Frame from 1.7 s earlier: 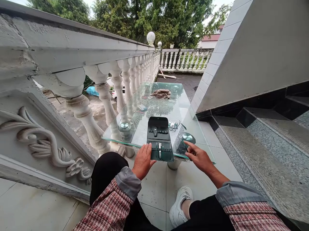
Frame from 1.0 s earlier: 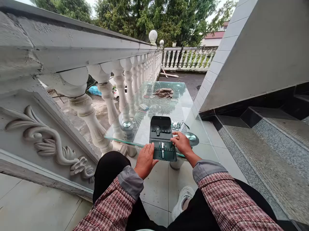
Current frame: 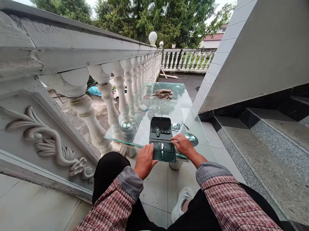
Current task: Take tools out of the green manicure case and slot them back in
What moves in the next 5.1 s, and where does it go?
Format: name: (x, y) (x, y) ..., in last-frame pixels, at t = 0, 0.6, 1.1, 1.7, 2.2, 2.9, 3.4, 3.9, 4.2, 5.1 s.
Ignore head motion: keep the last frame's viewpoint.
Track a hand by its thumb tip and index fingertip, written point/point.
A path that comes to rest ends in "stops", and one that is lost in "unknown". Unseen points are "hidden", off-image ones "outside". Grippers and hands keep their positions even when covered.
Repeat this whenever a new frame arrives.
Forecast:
thin metal manicure pick: hidden hidden (189, 142) (191, 143) (186, 139) (177, 143) (176, 145) (170, 144) (173, 141) (171, 142)
right hand: (172, 141)/(170, 141) (174, 144)/(170, 141) (191, 140)/(190, 142) (191, 142)/(191, 144) (187, 137)/(186, 138) (178, 143)/(178, 144) (177, 145)/(178, 144) (169, 142)/(170, 143) (173, 136)/(173, 137) (170, 137)/(170, 136)

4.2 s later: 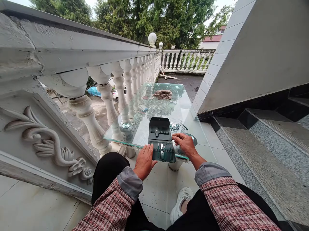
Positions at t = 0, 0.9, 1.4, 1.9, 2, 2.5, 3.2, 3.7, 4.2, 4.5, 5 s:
thin metal manicure stick: hidden hidden hidden hidden hidden (185, 145) (185, 155) (183, 152) (172, 142) stops
right hand: (172, 136)/(172, 137) (169, 138)/(169, 136) (169, 138)/(169, 137) (184, 136)/(184, 135) (182, 137)/(182, 136) (186, 141)/(183, 143) (185, 158)/(185, 155) (184, 152)/(184, 151) (172, 140)/(171, 134) stops

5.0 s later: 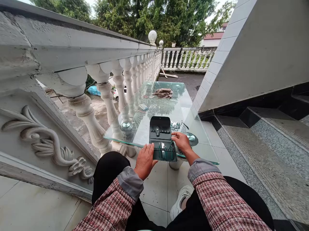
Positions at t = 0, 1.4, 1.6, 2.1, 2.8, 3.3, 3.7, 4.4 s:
thin metal manicure stick: (172, 140) (169, 147) (169, 148) hidden hidden hidden hidden hidden
right hand: (172, 137)/(170, 135) (171, 145)/(168, 145) (171, 146)/(168, 146) (171, 155)/(171, 145) (172, 158)/(173, 148) (173, 154)/(173, 147) (179, 147)/(175, 140) (183, 138)/(181, 132)

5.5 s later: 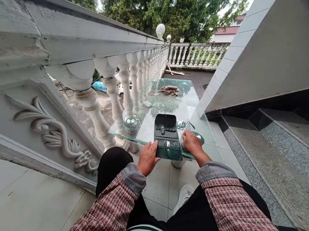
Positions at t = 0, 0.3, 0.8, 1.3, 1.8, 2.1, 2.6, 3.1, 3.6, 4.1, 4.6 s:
small steel manicure tool: hidden hidden hidden (193, 135) (186, 141) (185, 146) (184, 141) (183, 137) (176, 137) (174, 140) (173, 142)
right hand: (183, 136)/(183, 137) (189, 132)/(188, 131) (182, 140)/(182, 140) (196, 133)/(195, 134) (185, 138)/(187, 140) (182, 140)/(185, 137) (185, 139)/(183, 142) (182, 135)/(184, 128) (175, 138)/(175, 134) (174, 138)/(173, 134) (173, 137)/(172, 139)

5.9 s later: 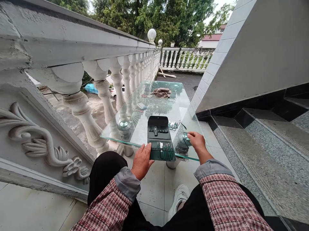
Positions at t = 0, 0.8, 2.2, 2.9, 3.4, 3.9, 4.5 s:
flat steel manicure tool: (186, 135) (183, 136) (158, 137) (157, 140) (158, 139) (157, 140) (156, 141)
right hand: (188, 134)/(187, 133) (183, 135)/(183, 136) (158, 140)/(156, 134) (157, 138)/(157, 137) (159, 136)/(158, 135) (157, 137)/(157, 136) (157, 137)/(157, 138)

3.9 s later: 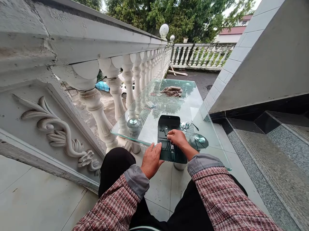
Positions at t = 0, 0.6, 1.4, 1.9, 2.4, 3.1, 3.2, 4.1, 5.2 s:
flat steel manicure tool: (167, 139) (166, 140) (165, 144) (165, 147) (165, 147) (165, 147) (165, 147) hidden hidden
small silver manicure implement: hidden hidden hidden hidden hidden hidden hidden (201, 140) (183, 136)
right hand: (167, 136)/(167, 135) (167, 136)/(167, 137) (166, 141)/(165, 142) (194, 127)/(191, 125) (170, 144)/(165, 140) (170, 144)/(166, 142) (171, 144)/(166, 142) (202, 141)/(202, 142) (183, 136)/(182, 132)

